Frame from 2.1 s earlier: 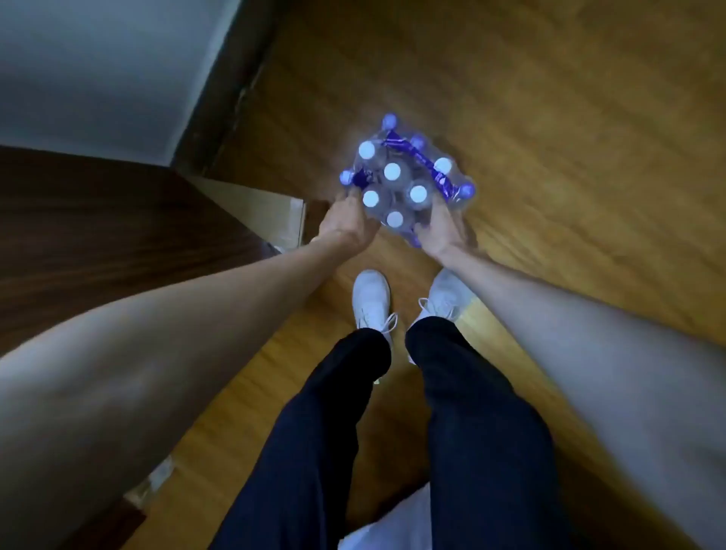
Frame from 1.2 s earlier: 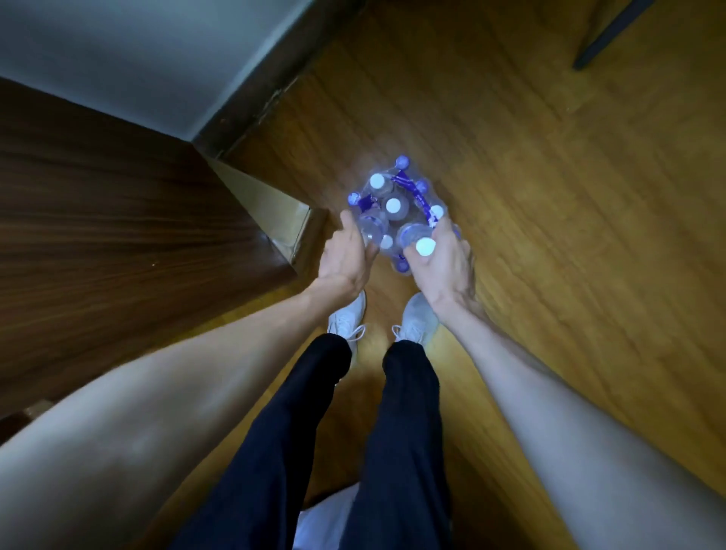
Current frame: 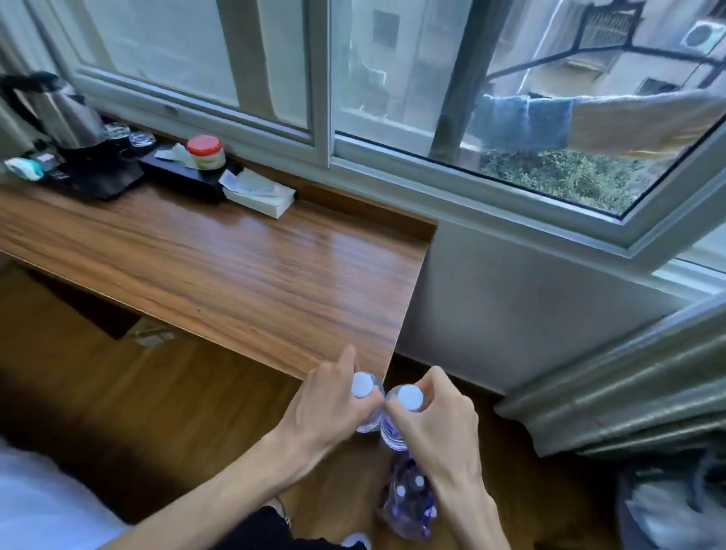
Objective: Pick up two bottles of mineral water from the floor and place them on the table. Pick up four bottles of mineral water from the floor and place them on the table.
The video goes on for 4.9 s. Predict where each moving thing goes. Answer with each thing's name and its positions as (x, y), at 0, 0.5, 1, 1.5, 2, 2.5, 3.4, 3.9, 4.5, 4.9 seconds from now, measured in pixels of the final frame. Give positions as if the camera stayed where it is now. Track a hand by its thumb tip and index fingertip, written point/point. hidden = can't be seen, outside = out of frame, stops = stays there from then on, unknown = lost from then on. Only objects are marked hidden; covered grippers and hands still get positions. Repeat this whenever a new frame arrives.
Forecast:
clear water bottle with blue label: (366, 406) (163, 303) (101, 234) (107, 175) (128, 158) (135, 157) stops
clear water bottle with blue label: (399, 420) (201, 309) (136, 238) (134, 182) (150, 165) (157, 163) (170, 178) stops
left hand: (380, 390)/(354, 377) (169, 265)/(134, 265) (98, 190)/(65, 188) (98, 140)/(77, 137) (116, 125)/(105, 120) (120, 119)/(114, 114) (203, 220)/(233, 200) (303, 340)/(338, 320) (422, 436)/(438, 419) (437, 460)/(434, 444)
right hand: (389, 396)/(420, 406) (172, 273)/(218, 277) (116, 202)/(139, 204) (115, 149)/(132, 153) (134, 132)/(144, 132) (132, 126)/(148, 126) (214, 237)/(258, 234) (308, 381)/(356, 386) (423, 488)/(443, 499) (460, 521)/(466, 526)

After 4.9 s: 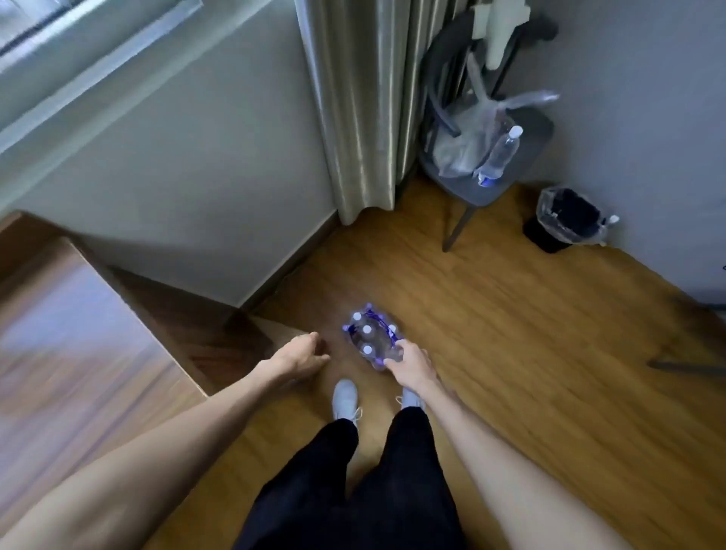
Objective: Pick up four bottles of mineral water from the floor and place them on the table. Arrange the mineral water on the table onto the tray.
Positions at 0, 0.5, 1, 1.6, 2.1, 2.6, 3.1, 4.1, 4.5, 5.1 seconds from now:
clear water bottle with blue label: (368, 352) (368, 352) (369, 350) (365, 343) (373, 345) (320, 392) outside outside outside outside
clear water bottle with blue label: (368, 332) (368, 332) (366, 332) (375, 330) (390, 332) (360, 377) outside outside outside outside
left hand: (329, 359)/(318, 348) (365, 338)/(356, 337) (373, 351)/(363, 343) (372, 343)/(361, 341) (378, 338)/(364, 342) (316, 364)/(297, 384) outside outside outside outside
right hand: (385, 361)/(393, 352) (383, 353)/(386, 350) (364, 336)/(365, 320) (373, 332)/(377, 324) (385, 338)/(395, 330) (332, 369)/(359, 356) outside/(80, 530) outside outside outside

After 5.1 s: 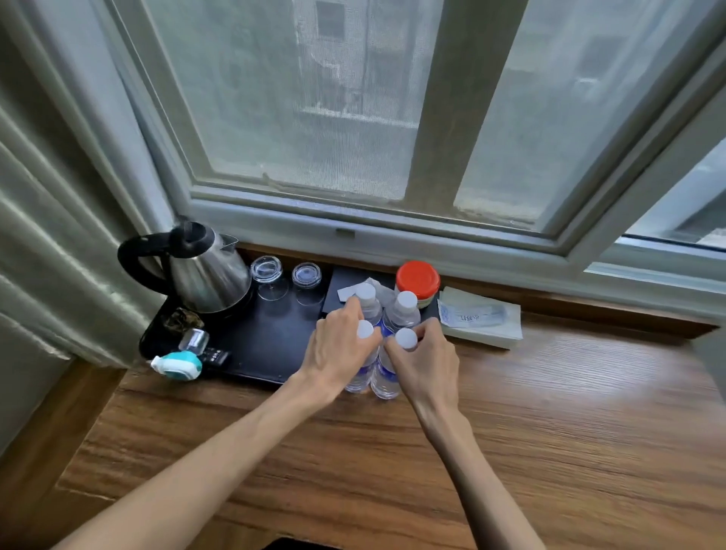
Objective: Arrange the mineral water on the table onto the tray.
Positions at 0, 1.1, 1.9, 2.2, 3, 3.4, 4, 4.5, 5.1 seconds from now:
clear water bottle with blue label: (365, 308) (365, 308) (365, 308) (365, 308) (365, 308) (365, 308) (365, 308) (361, 324) (351, 336)
clear water bottle with blue label: (400, 314) (400, 314) (400, 314) (400, 314) (400, 314) (400, 314) (400, 314) (396, 330) (392, 342)
clear water bottle with blue label: (361, 361) (356, 357) (321, 382) (263, 347) (255, 288) (257, 280) stops
clear water bottle with blue label: (392, 365) (394, 363) (364, 396) (308, 357) (285, 296) (291, 285) stops
left hand: (379, 324)/(359, 323) (372, 388)/(348, 344) (340, 410)/(323, 375) (286, 378)/(268, 343) (272, 317)/(253, 299) (276, 305)/(255, 290) (277, 349)/(254, 321) (380, 354)/(357, 323) (372, 352)/(349, 330)
right hand: (395, 335)/(414, 338) (374, 387)/(403, 354) (340, 412)/(371, 381) (284, 375)/(317, 346) (271, 312)/(293, 300) (276, 303)/(299, 289) (290, 334)/(311, 314) (380, 355)/(421, 340) (371, 357)/(394, 343)

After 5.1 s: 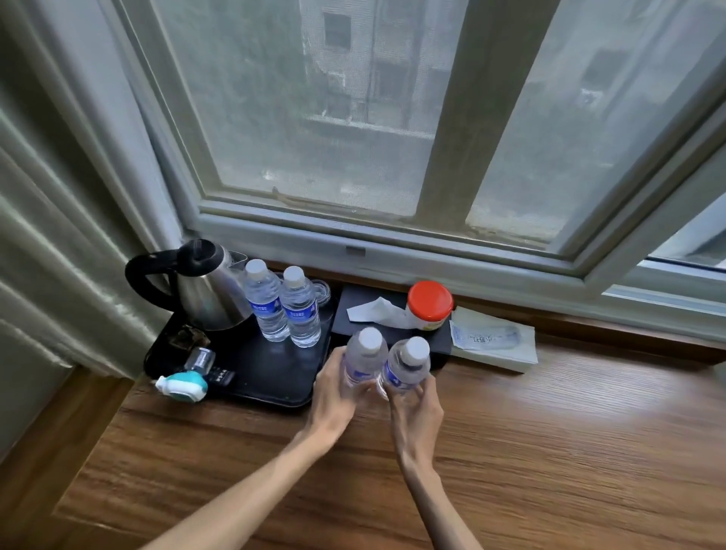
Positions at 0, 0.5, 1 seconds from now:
clear water bottle with blue label: (363, 361) (249, 361) (247, 341)
clear water bottle with blue label: (405, 367) (288, 364) (283, 347)
left hand: (385, 379)/(360, 354) (271, 386)/(250, 356) (266, 364)/(242, 345)
right hand: (383, 383)/(407, 368) (271, 379)/(299, 356) (268, 364)/(292, 352)

